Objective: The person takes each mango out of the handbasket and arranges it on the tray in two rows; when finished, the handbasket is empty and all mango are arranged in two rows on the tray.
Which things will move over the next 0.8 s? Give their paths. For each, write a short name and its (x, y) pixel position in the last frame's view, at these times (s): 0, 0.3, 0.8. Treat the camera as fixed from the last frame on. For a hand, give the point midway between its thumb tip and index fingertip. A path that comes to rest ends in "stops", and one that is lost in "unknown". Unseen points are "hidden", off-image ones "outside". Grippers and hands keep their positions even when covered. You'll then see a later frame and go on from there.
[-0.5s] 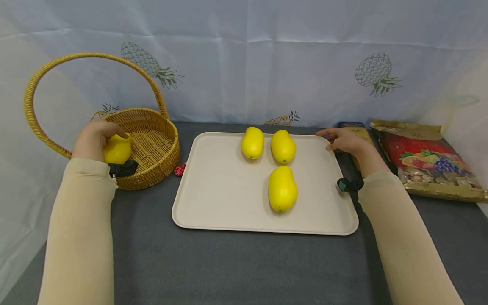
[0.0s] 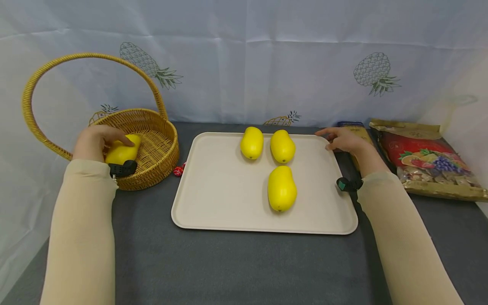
yellow mango: hidden (124, 150) (137, 135)

